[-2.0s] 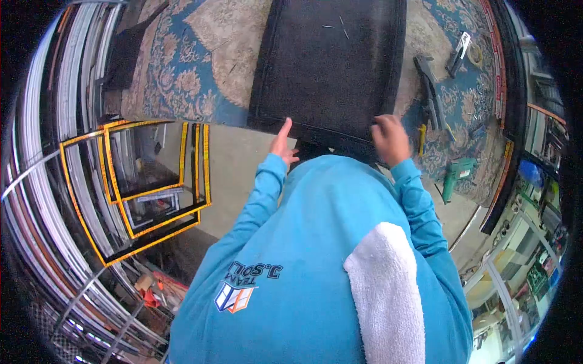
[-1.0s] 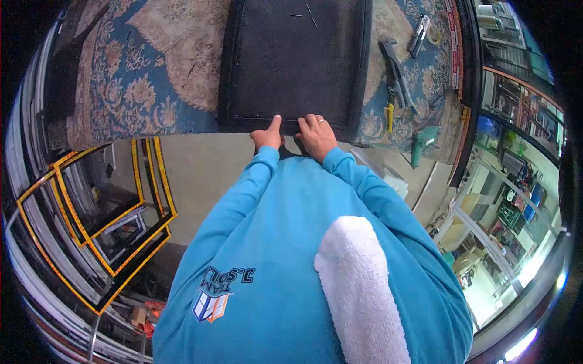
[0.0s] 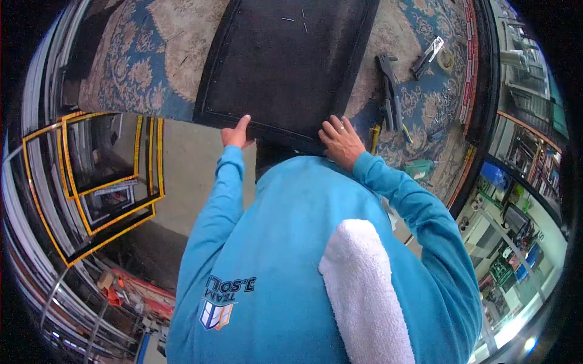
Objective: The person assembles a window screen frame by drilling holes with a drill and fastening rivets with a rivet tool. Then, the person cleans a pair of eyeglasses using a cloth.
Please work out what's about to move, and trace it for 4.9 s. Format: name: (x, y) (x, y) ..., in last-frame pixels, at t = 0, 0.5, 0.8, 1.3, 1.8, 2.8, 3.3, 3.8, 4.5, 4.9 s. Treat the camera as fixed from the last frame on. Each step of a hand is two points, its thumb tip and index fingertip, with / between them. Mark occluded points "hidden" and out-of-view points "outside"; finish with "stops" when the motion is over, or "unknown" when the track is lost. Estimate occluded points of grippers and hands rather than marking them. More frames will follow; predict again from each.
black window screen frame: (287, 60) (289, 65) (289, 65) (295, 64) (293, 66) (292, 65) (293, 48) (294, 37) stops
left hand: (249, 116)/(242, 126) (248, 118)/(243, 123) (248, 117)/(242, 122) (248, 119)/(239, 127) (249, 117)/(240, 126) (247, 117)/(240, 127) (247, 117)/(243, 122) (248, 117)/(243, 122) (246, 129)/(236, 136) (246, 123)/(237, 132)
right hand: (328, 149)/(323, 129) (323, 131)/(323, 118) (329, 109)/(330, 100) (340, 76)/(338, 69) (337, 83)/(331, 74) (343, 60)/(350, 47) (347, 53)/(367, 54) (329, 53)/(333, 32) (324, 12)/(353, 10) outside

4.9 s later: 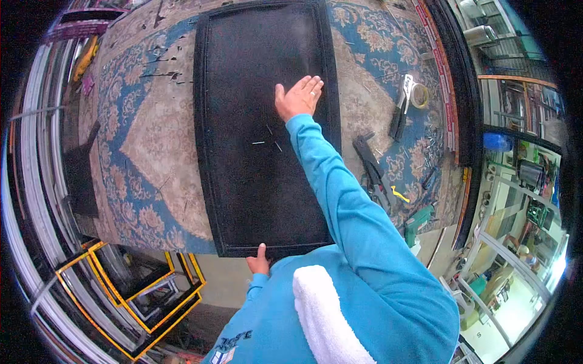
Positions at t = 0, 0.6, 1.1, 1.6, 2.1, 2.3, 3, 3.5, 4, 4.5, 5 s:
left hand: (262, 244)/(257, 248) (259, 248)/(260, 256) (272, 142)/(264, 127) (318, 62)/(317, 45) (316, 43)/(314, 27) (316, 35)/(314, 19) (315, 28)/(312, 11) (313, 24)/(311, 9) (320, 173)/(323, 151) (321, 172)/(325, 146) (322, 180)/(326, 147)
right hand: (280, 86)/(312, 76) (266, 89)/(279, 67) (313, 73)/(318, 58) (322, 73)/(337, 59) (322, 73)/(337, 58) (323, 73)/(336, 58) (323, 73)/(336, 58) (322, 73)/(329, 55) (320, 71)/(327, 55) (342, 181)/(351, 164) (326, 213)/(342, 192)

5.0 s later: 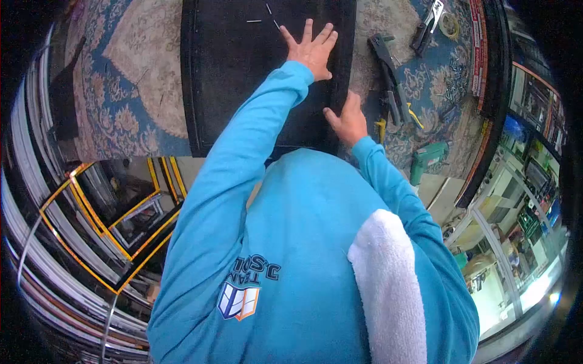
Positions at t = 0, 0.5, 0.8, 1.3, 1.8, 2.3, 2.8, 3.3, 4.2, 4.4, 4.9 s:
black window screen frame: (266, 55) (268, 74) (267, 77) (270, 51) (273, 40) (273, 42) (270, 32) (282, 31) outside (251, 21) (267, 46)
left hand: (326, 71)/(336, 33) (316, 107)/(314, 90) (303, 142)/(299, 128) (203, 113)/(183, 111) (194, 90)/(182, 96) (195, 90)/(183, 96) (201, 128)/(188, 131) (103, 215)/(108, 190) (44, 242)/(53, 211) (64, 218)/(76, 184) (193, 136)/(185, 132)
right hand: (327, 110)/(348, 90) (338, 109)/(349, 91) (339, 105)/(350, 90) (335, 61)/(356, 52) (340, 48)/(353, 57) (343, 52)/(353, 60) (332, 148)/(344, 146) (467, 221)/(452, 215) (496, 281)/(468, 270) (456, 270)/(435, 248) (334, 163)/(340, 146)

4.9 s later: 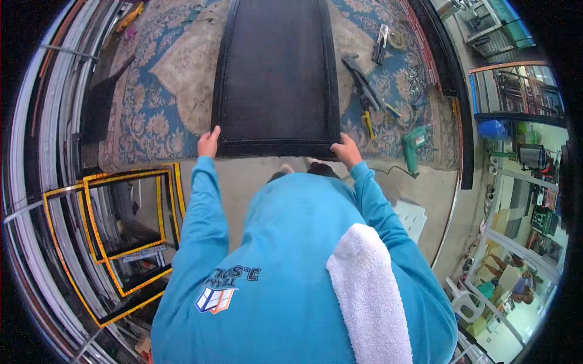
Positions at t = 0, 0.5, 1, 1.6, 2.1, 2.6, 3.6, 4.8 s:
black window screen frame: (276, 73) (276, 82) (275, 78) (275, 78) (275, 78) (275, 78) (275, 78) (279, 98)
green electric drill: (414, 143) (414, 143) (414, 143) (414, 143) (414, 143) (414, 143) (414, 143) (421, 161)
left hand: (218, 128)/(210, 132) (280, 147)/(273, 133) (312, 106)/(312, 87) (316, 90)/(321, 80) unknown
right hand: (334, 142)/(337, 134) (320, 147)/(323, 131) (315, 144)/(325, 124) (325, 132)/(323, 124) (325, 137)/(323, 122) (321, 143)/(322, 122) (327, 138)/(329, 128) (426, 145)/(433, 139)

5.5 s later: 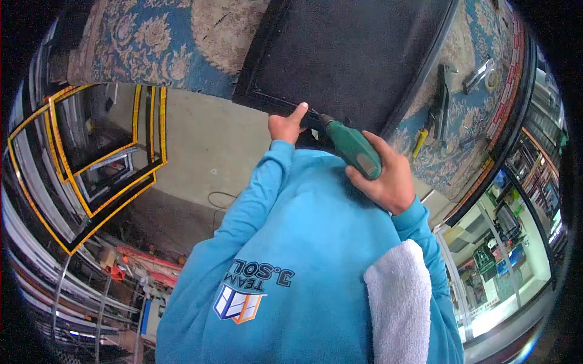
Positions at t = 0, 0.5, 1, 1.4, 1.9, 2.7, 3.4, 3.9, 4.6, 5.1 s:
black window screen frame: (344, 53) (345, 55) (345, 55) (347, 54) (350, 50) (352, 47) (353, 44) (356, 41) (357, 38) outside
green electric drill: (352, 147) (345, 139) (346, 138) (344, 139) (336, 135) (336, 124) (336, 122) (333, 124) (333, 122) (430, 150)
right hand: (353, 170)/(367, 133) (347, 160)/(359, 125) (345, 157)/(359, 127) (341, 157)/(357, 128) (332, 152)/(346, 125) (338, 143)/(348, 114) (339, 143)/(345, 114) (333, 149)/(337, 120) (332, 146)/(339, 115) (430, 174)/(437, 144)

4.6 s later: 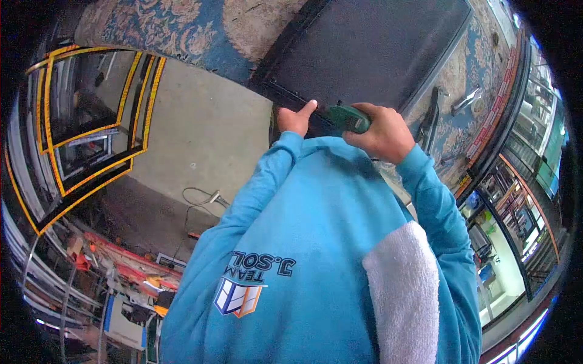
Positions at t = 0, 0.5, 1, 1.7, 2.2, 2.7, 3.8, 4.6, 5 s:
black window screen frame: (364, 53) (376, 26) stops
green electric drill: (347, 119) (431, 159) (444, 193) (433, 195) (426, 196) (426, 196) (426, 196) (426, 196) hidden
black hand rivet tool: (431, 118) (431, 118) (431, 118) (431, 118) (431, 118) (431, 118) (437, 111) (462, 173) (411, 153)
small metal rivet: hidden hidden hidden hidden (455, 141) (447, 137) (342, 132) (316, 120) hidden
left hand: (312, 104)/(299, 114) (309, 99)/(298, 108) (318, 126)/(301, 126) (380, 143)/(367, 128) (388, 147)/(377, 133) (427, 140)/(419, 133) (350, 133)/(347, 129) (306, 116)/(308, 111) (342, 94)/(348, 94)
right hand: (350, 137)/(356, 113) (427, 172)/(433, 149) (430, 190)/(450, 194) (453, 152)/(458, 149) (455, 143)/(456, 143) (447, 142)/(454, 135) (432, 120)/(434, 117) (459, 192)/(461, 183) (419, 183)/(420, 159)

